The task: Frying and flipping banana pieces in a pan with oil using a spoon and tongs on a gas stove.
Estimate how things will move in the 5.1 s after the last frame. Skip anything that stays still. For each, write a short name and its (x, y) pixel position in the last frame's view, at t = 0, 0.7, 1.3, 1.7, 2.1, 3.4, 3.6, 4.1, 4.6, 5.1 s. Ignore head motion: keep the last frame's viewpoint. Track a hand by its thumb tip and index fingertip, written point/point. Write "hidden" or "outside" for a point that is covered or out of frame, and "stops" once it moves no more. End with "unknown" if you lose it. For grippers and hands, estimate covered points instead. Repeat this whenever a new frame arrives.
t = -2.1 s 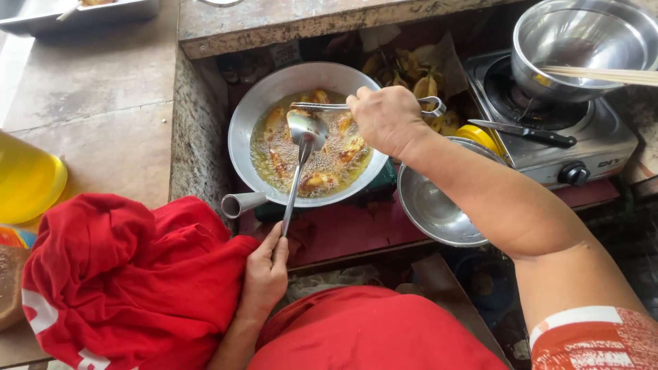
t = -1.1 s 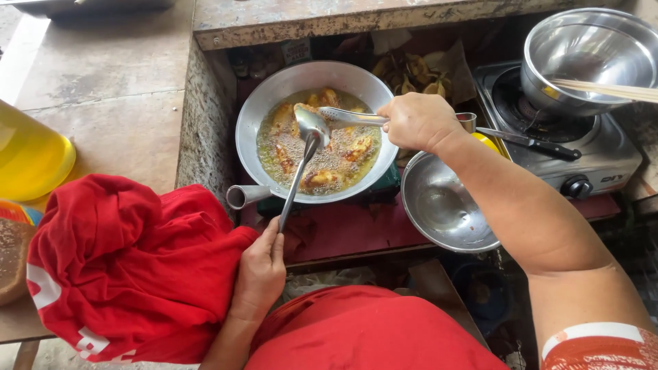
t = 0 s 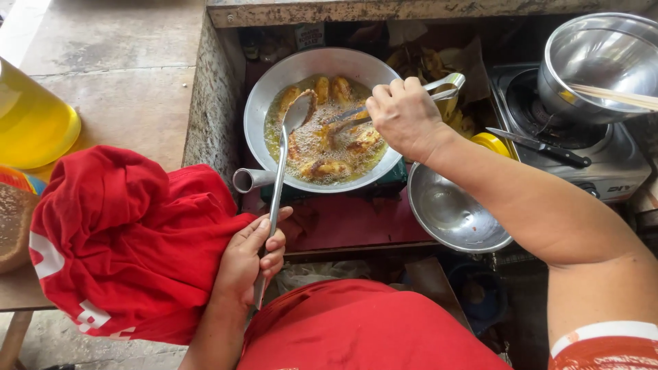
long metal spoon: (281, 175) (292, 166) (283, 108) (249, 50) (237, 47) (249, 77) (259, 87) (268, 97) stops
metal tongs: (382, 107) (379, 118) (370, 126) (381, 106) (336, 98) (359, 107) (345, 109) (365, 100) (343, 86) (340, 88)
left hand: (270, 222)/(289, 210) (272, 174)/(299, 164) (275, 69)/(275, 72) (240, 19)/(234, 25) (234, 30)/(227, 34) (253, 65)/(243, 66) (267, 82)/(259, 81) (276, 92)/(271, 90) (276, 86)/(269, 83) (277, 86)/(269, 83)
right hand: (389, 108)/(389, 112) (387, 121)/(388, 122) (379, 129)/(379, 121) (402, 115)/(395, 107) (348, 99)/(348, 95) (365, 105)/(369, 109) (342, 107)/(349, 107) (372, 106)/(380, 104) (341, 95)/(357, 99) (351, 81)/(355, 94)

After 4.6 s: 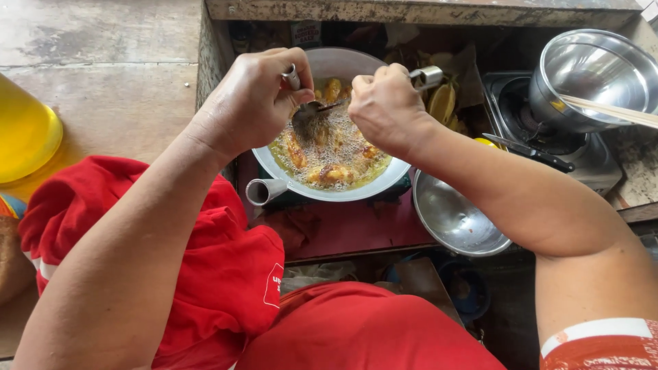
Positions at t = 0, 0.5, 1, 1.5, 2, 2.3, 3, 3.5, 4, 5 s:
metal tongs: (365, 95) (358, 96) (355, 98) (349, 102) (352, 104) (354, 99) (363, 97) (361, 88) (366, 96) (364, 90)
left hand: (311, 97)/(307, 94) (312, 97)/(307, 94) (312, 95)/(306, 92) (308, 92)/(305, 90) (304, 83)/(298, 85) (304, 82)/(291, 86) (308, 92)/(302, 90) (309, 91)/(302, 89) (311, 90)/(305, 88) (316, 95)/(309, 92)
right hand: (363, 104)/(378, 108) (370, 89)/(372, 101) (357, 102)/(362, 106) (341, 109)/(359, 104) (357, 104)/(364, 112) (359, 100)/(369, 107) (365, 99)/(372, 108) (360, 96)/(375, 92) (367, 104)/(378, 104) (363, 98)/(380, 96)

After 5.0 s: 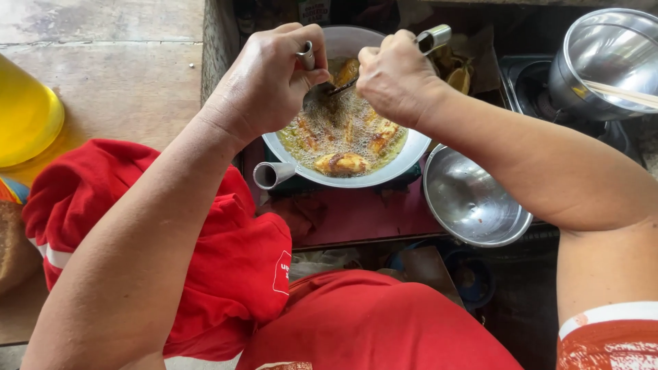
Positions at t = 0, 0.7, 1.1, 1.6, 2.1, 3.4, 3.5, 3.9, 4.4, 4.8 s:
long metal spoon: (314, 90) (314, 79) (299, 54) (302, 59) (291, 45) (298, 48) (295, 49) (292, 42) (293, 50) (297, 52)
metal tongs: (375, 71) (382, 81) (393, 80) (419, 100) (405, 96) (405, 106) (412, 105) (455, 100) (450, 95) (441, 96)
fried banana piece: hidden hidden (351, 124) (363, 121) (357, 109) (358, 120) (338, 116) (382, 93) (387, 99) (369, 109)
left hand: (326, 76)/(319, 72) (321, 65)/(313, 64) (296, 34)/(293, 37) (293, 35)/(289, 38) (280, 24)/(275, 28) (289, 30)/(279, 36) (288, 28)/(279, 34) (285, 22)/(278, 28) (286, 29)/(276, 36) (294, 34)/(286, 40)
right hand: (374, 80)/(391, 78) (393, 80)/(386, 89) (400, 86)/(402, 91) (423, 99)/(424, 101) (407, 99)/(408, 96) (406, 109)/(408, 101) (417, 108)/(422, 99) (463, 110)/(462, 104) (456, 92)/(459, 91) (446, 89)/(434, 86)

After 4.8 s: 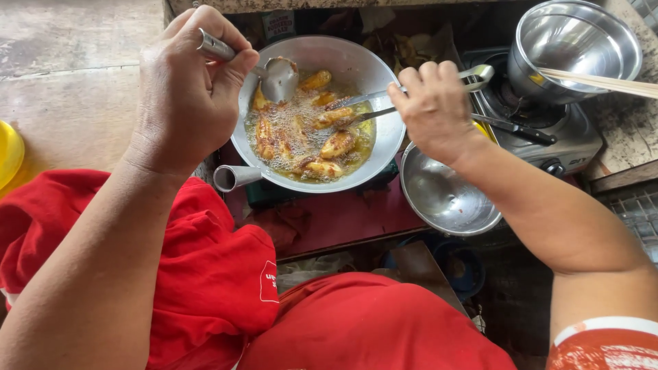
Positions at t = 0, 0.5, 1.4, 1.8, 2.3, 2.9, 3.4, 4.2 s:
long metal spoon: (257, 70) (273, 72) (262, 68) (258, 67) (259, 67) (255, 65) (250, 66) (246, 64)
metal tongs: (406, 98) (390, 121) (403, 119) (411, 136) (405, 143) (399, 141) (416, 82) (388, 120)
fried banana piece: (322, 169) (322, 169) (322, 169) (322, 169) (315, 157) (316, 154) (324, 160) (324, 160)
left hand: (252, 53)/(244, 59) (264, 56)/(256, 63) (257, 51)/(246, 57) (251, 49)/(243, 57) (254, 50)/(247, 53) (249, 44)/(241, 49) (243, 42)/(234, 49) (240, 42)/(231, 48)
right hand: (410, 91)/(399, 89) (401, 123)/(395, 121) (411, 125)/(411, 124) (409, 148)/(416, 132) (402, 145)/(415, 147) (408, 142)/(404, 143) (409, 87)/(428, 88) (387, 133)/(389, 111)

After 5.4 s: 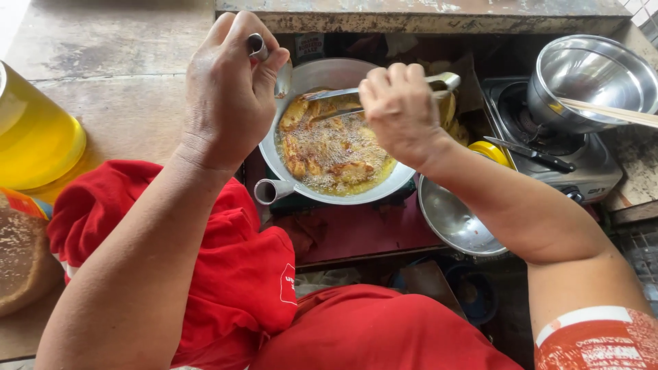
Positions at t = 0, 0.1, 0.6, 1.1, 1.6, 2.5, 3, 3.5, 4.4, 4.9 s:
long metal spoon: (280, 78) (280, 78) (279, 84) (291, 77) (291, 79) stops
metal tongs: (375, 98) (358, 95) (340, 95) (433, 135) (425, 143) (408, 128) (406, 128) (418, 124) (456, 122) (439, 135)
fried banana piece: (317, 109) (309, 115) (294, 117) (358, 118) (355, 124) (347, 123) (348, 129) (359, 127) hidden hidden
left hand: (282, 49)/(271, 53) (280, 48)/(269, 53) (280, 53)/(270, 57) (288, 49)/(278, 56) (286, 54)/(279, 61) (290, 58)/(280, 64) stops
right hand: (380, 89)/(381, 96) (361, 89)/(359, 94) (346, 96)/(348, 97) (444, 146)/(444, 128) (423, 152)/(433, 142) (410, 136)/(413, 130) (412, 131)/(411, 128) (424, 129)/(423, 124) (455, 127)/(465, 131) (441, 139)/(450, 138)

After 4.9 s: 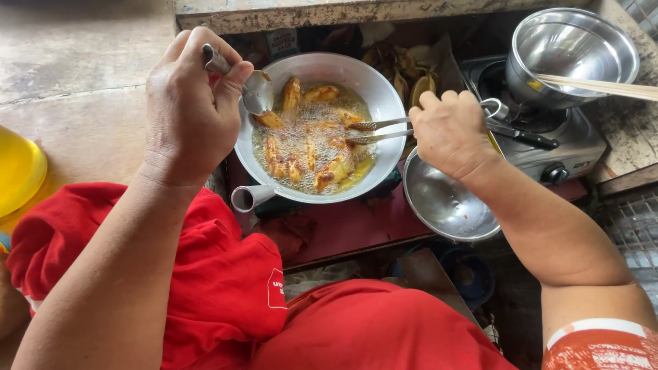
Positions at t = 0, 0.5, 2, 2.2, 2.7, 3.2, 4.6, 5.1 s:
long metal spoon: (252, 87) (247, 86) (242, 91) (242, 93) (243, 90) (251, 94) (249, 90) (255, 102)
metal tongs: (416, 124) (386, 85) (353, 80) (328, 82) (381, 108) (351, 117) (383, 137) (348, 126)
fried banana piece: (322, 95) (305, 94) (304, 100) stops
fried banana piece: (292, 96) (292, 96) (292, 96) (260, 108) (279, 123) (289, 125) hidden hidden
fried banana piece: (268, 119) (268, 119) (268, 119) (268, 119) (268, 119) (268, 119) (295, 141) (269, 137)
right hand: (419, 128)/(427, 127) (388, 90)/(386, 80) (367, 78)/(366, 88) (344, 81)/(337, 91) (383, 117)/(387, 111) (363, 119)/(363, 119) (384, 147)/(390, 132) (363, 127)/(358, 125)

